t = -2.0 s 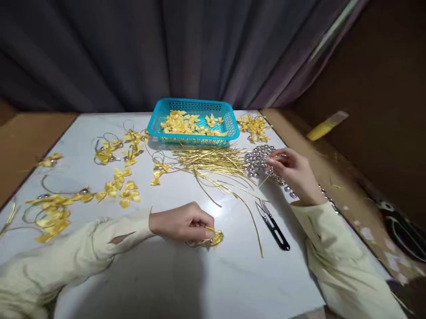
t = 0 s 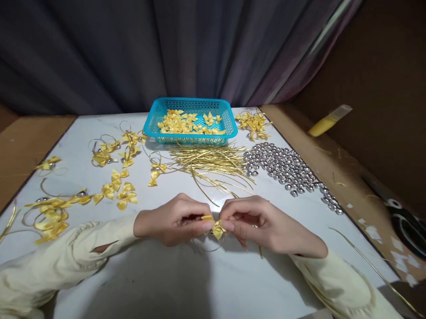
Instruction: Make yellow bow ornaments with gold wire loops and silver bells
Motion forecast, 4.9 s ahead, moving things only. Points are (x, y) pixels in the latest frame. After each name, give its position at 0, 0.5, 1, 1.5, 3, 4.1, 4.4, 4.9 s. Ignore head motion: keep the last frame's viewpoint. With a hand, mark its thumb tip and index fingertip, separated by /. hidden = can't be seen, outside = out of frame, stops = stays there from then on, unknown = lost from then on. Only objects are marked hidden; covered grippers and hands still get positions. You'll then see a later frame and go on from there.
yellow bow ornament with gold loop: (217, 229) (219, 231) (219, 231) (215, 209) (211, 198) (208, 214) (209, 214) (208, 211)
left hand: (213, 224)/(199, 233) (209, 231)/(208, 242) (211, 230)/(206, 240) (211, 203)/(201, 216) (209, 199)/(199, 213) (214, 210)/(198, 222) (211, 213)/(199, 225) (208, 214)/(196, 224)
right hand: (222, 224)/(224, 234) (226, 229)/(227, 238) (225, 227)/(224, 234) (236, 195)/(226, 182) (228, 197)/(219, 198) (221, 208)/(214, 216) (220, 214)/(216, 222) (215, 217)/(217, 222)

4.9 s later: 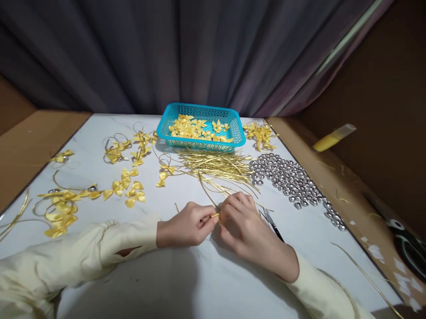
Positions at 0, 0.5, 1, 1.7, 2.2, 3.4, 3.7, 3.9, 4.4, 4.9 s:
yellow bow ornament with gold loop: (217, 215) (219, 212) (220, 215) (219, 216) (220, 213) (216, 206) (217, 208) (216, 208) (220, 209) (218, 205)
left hand: (217, 218)/(205, 227) (215, 214)/(205, 226) (216, 220)/(209, 230) (217, 221)/(212, 231) (217, 219)/(210, 229) (213, 206)/(201, 215) (215, 210)/(204, 222) (216, 212)/(206, 224) (218, 212)/(206, 223) (216, 204)/(205, 217)
right hand: (223, 222)/(225, 227) (222, 218)/(224, 222) (223, 220)/(225, 227) (222, 220)/(227, 228) (222, 216)/(228, 225) (224, 206)/(219, 197) (224, 206)/(219, 202) (223, 204)/(216, 202) (227, 199)/(220, 195) (232, 192)/(229, 186)

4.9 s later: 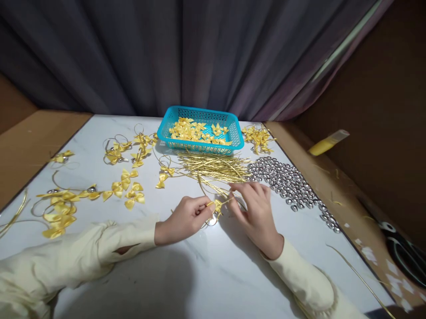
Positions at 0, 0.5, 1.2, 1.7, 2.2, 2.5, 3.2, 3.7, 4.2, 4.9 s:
yellow bow ornament with gold loop: (217, 206) (218, 209) (220, 209) (215, 205) (209, 196) (209, 195) (208, 193) (216, 206) (217, 209) (217, 211)
left hand: (215, 206)/(204, 218) (217, 206)/(205, 218) (222, 207)/(209, 218) (216, 202)/(204, 214) (210, 193)/(200, 207) (210, 193)/(201, 207) (206, 194)/(199, 206) (210, 209)/(205, 219) (211, 213)/(207, 223) (212, 215)/(206, 225)
right hand: (231, 194)/(228, 188) (228, 193)/(235, 207) (234, 200)/(252, 213) (232, 207)/(256, 217) (235, 210)/(237, 220) (259, 211)/(252, 221) (238, 200)/(233, 208) (225, 202)/(232, 221) (224, 200)/(234, 223) (224, 198)/(235, 218)

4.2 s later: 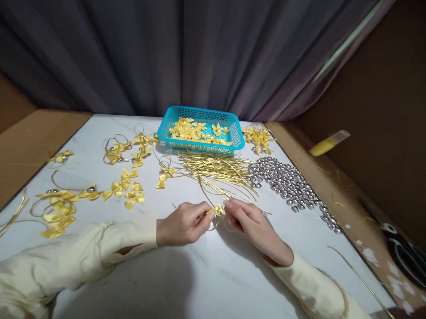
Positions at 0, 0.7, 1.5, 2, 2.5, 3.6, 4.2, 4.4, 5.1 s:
left hand: (212, 214)/(207, 224) (212, 216)/(207, 226) (213, 216)/(206, 226) (213, 215)/(204, 226) (213, 218)/(205, 229) (213, 210)/(208, 221) (213, 214)/(212, 224) (214, 214)/(211, 224) (217, 202)/(208, 212)
right hand: (225, 200)/(235, 224) (225, 199)/(236, 219) (224, 213)/(230, 232) (222, 210)/(229, 228) (218, 215)/(226, 230) (225, 209)/(226, 213) (229, 215)/(232, 226) (229, 215)/(232, 227) (225, 218)/(234, 229)

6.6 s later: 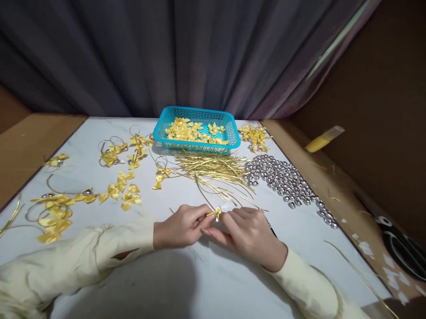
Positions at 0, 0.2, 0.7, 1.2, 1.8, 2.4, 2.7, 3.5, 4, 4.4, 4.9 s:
left hand: (211, 218)/(206, 228) (210, 219)/(207, 227) (212, 216)/(206, 226) (211, 216)/(207, 225) (209, 214)/(205, 224) (209, 218)/(206, 227) (209, 219)/(209, 225) (207, 219)/(208, 224) (207, 224)/(210, 229) (206, 226)/(206, 235) (205, 218)/(208, 222)
right hand: (207, 230)/(226, 231) (214, 222)/(226, 232) (226, 211)/(229, 223) (224, 209)/(236, 228) (223, 221)/(232, 239) (221, 225)/(226, 244) (224, 225)/(226, 244) (223, 223)/(218, 235) (222, 224)/(218, 240) (220, 224)/(219, 241) (225, 226)/(226, 240)

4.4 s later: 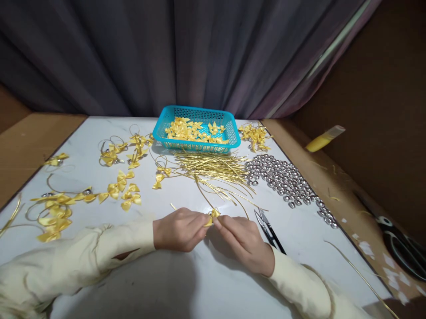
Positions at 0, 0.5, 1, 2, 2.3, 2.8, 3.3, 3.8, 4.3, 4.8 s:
yellow bow ornament with gold loop: (212, 216) (212, 210) (213, 212) (210, 201) (213, 205) (214, 206) (217, 207) (218, 211) stops
left hand: (206, 226)/(205, 235) (205, 218)/(208, 222) (206, 220)/(209, 225) (204, 207)/(207, 208) (205, 212)/(210, 210) (209, 214)/(211, 213) (209, 216)/(213, 213) (210, 218)/(214, 217) stops
right hand: (220, 224)/(219, 241) (225, 226)/(226, 240) (223, 229)/(223, 244) (235, 228)/(230, 218) (240, 205)/(237, 205) (228, 216)/(221, 209) (244, 191)/(241, 192) (225, 211)/(225, 204) (219, 213)/(218, 216) (224, 208)/(225, 218)

